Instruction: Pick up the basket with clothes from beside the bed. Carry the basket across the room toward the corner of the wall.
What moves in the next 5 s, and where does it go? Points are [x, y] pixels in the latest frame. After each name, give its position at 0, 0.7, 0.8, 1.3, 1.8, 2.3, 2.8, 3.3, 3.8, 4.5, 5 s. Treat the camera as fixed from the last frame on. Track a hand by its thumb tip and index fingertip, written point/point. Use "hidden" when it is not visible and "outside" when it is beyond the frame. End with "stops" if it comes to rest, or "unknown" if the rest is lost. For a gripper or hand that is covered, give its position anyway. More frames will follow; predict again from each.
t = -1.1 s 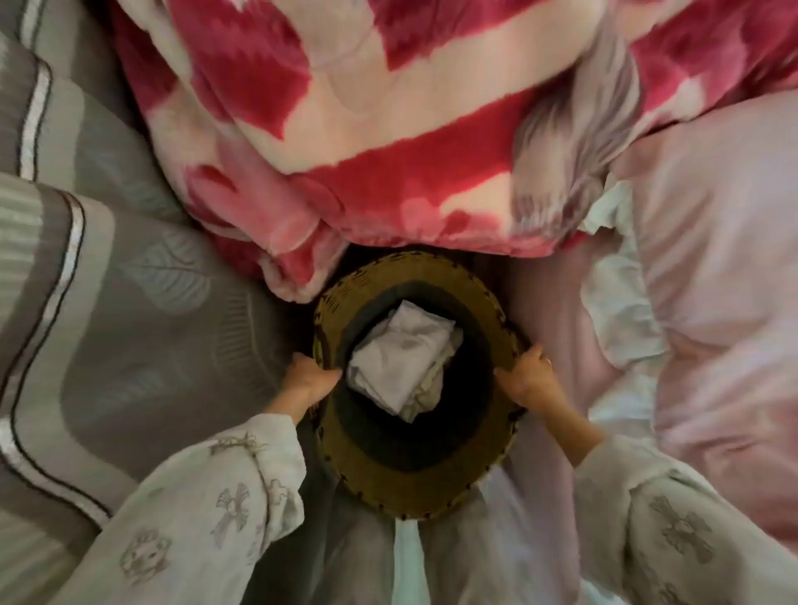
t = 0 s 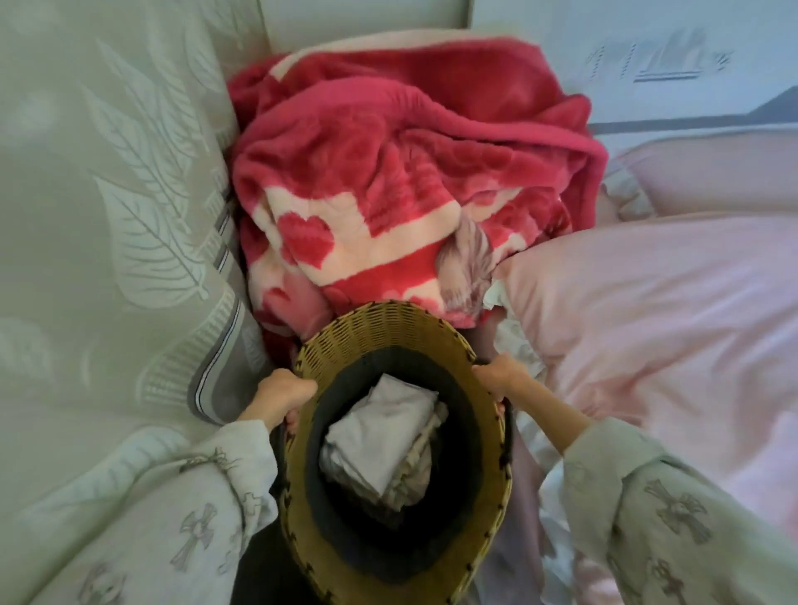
woven basket with clothes: [394, 455] [542, 519] [633, 561] outside hidden hidden hidden hidden hidden hidden hidden
left hand: [310, 388]/[301, 402] [459, 191]/[417, 200] [563, 132]/[519, 168] unknown
right hand: [476, 368]/[485, 389] outside outside unknown

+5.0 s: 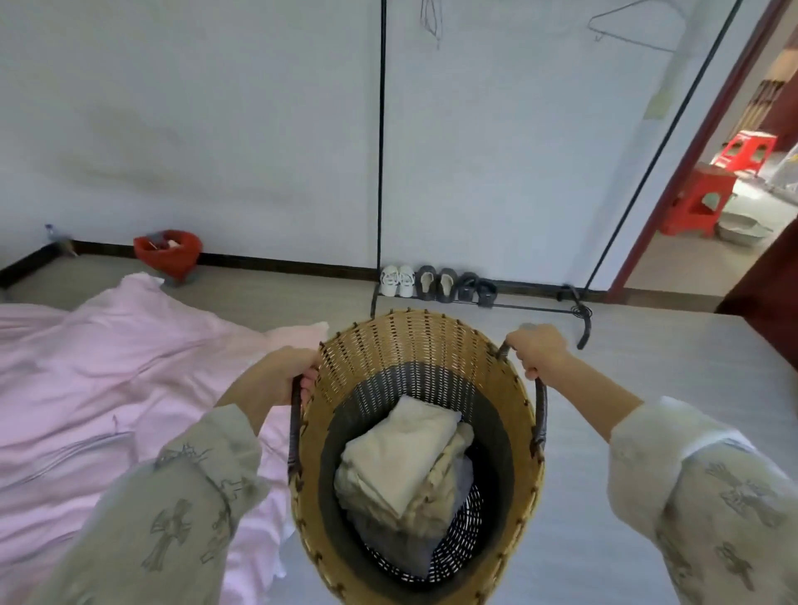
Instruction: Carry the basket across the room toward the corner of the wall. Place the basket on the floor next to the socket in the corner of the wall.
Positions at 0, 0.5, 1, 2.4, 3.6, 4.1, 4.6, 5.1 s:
woven basket with clothes: [416, 464] [355, 283] [327, 220] [146, 166] outside outside outside [7, 209]
left hand: [321, 366]/[315, 365] [288, 242]/[281, 237] [265, 208]/[260, 200] [83, 160]/[84, 155] outside outside outside outside
right hand: [514, 347]/[518, 350] [399, 215]/[401, 215] [339, 171]/[343, 167] [137, 135]/[141, 132] [6, 132]/[7, 127] [9, 150]/[7, 147] [21, 181]/[18, 176] [27, 197]/[29, 196]

